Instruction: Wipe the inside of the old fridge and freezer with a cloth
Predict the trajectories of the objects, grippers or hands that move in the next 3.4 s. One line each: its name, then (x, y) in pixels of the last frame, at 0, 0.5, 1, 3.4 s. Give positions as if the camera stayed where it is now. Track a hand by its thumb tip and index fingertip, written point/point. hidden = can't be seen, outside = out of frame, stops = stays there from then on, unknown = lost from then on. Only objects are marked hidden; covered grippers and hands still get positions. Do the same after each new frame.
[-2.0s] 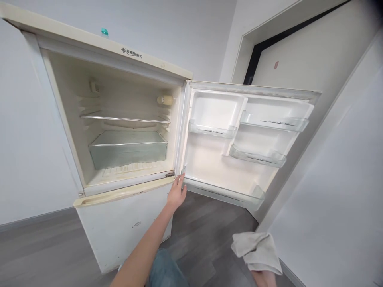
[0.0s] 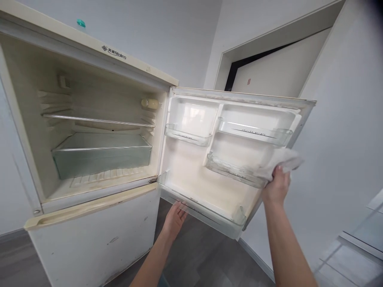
white cleaning cloth: (280, 162) (250, 213) (282, 119) (141, 195)
left hand: (180, 202)/(180, 198) (181, 202)/(180, 198) (180, 201)/(181, 198) (181, 210)/(187, 212)
right hand: (282, 168)/(277, 160) (253, 212)/(246, 207) (283, 136)/(283, 120) (151, 185)/(146, 187)

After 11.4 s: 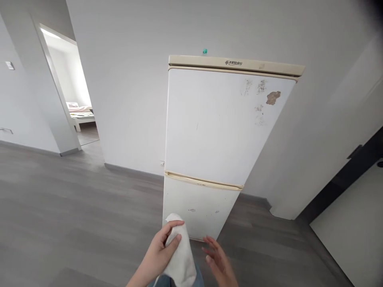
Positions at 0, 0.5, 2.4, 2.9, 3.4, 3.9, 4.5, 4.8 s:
white cleaning cloth: (181, 254) (189, 256) (204, 252) (202, 255) (199, 256) (192, 254) (183, 249) (181, 252)
left hand: (181, 234)/(182, 224) (188, 243)/(190, 224) (189, 254)/(194, 231) (180, 233)/(176, 240) (188, 243)/(192, 232) (183, 239)/(188, 232) (191, 245)/(195, 244) (177, 235)/(181, 229)
right hand: (208, 246)/(205, 237) (199, 247)/(192, 247) unknown

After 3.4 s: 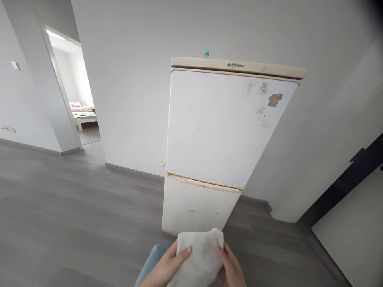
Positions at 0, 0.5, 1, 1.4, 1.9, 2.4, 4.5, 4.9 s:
white cleaning cloth: (199, 257) (192, 256) (183, 250) (181, 253) (186, 255) (193, 256) hidden outside
white freezer door with cream handle: (199, 207) (199, 207) (199, 207) (199, 207) (199, 207) (199, 207) (201, 214) (200, 236)
left hand: (188, 245)/(193, 234) (183, 240)/(188, 234) (191, 246)/(195, 245) (178, 237)/(181, 230) (175, 235)/(180, 229) unknown

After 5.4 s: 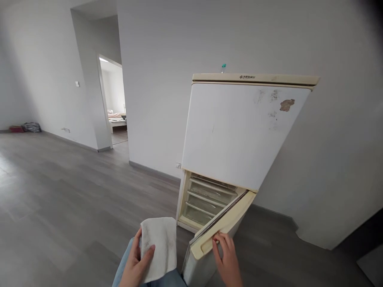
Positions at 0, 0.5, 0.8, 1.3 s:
white cleaning cloth: (159, 247) (184, 249) (202, 255) (218, 255)
white freezer door with cream handle: (218, 243) (240, 253) (262, 272) outside
left hand: (153, 238)/(143, 226) (179, 238)/(170, 225) (197, 242)/(189, 228) (214, 243)/(207, 229)
right hand: (213, 240)/(211, 239) (255, 274)/(249, 273) outside/(286, 282) outside

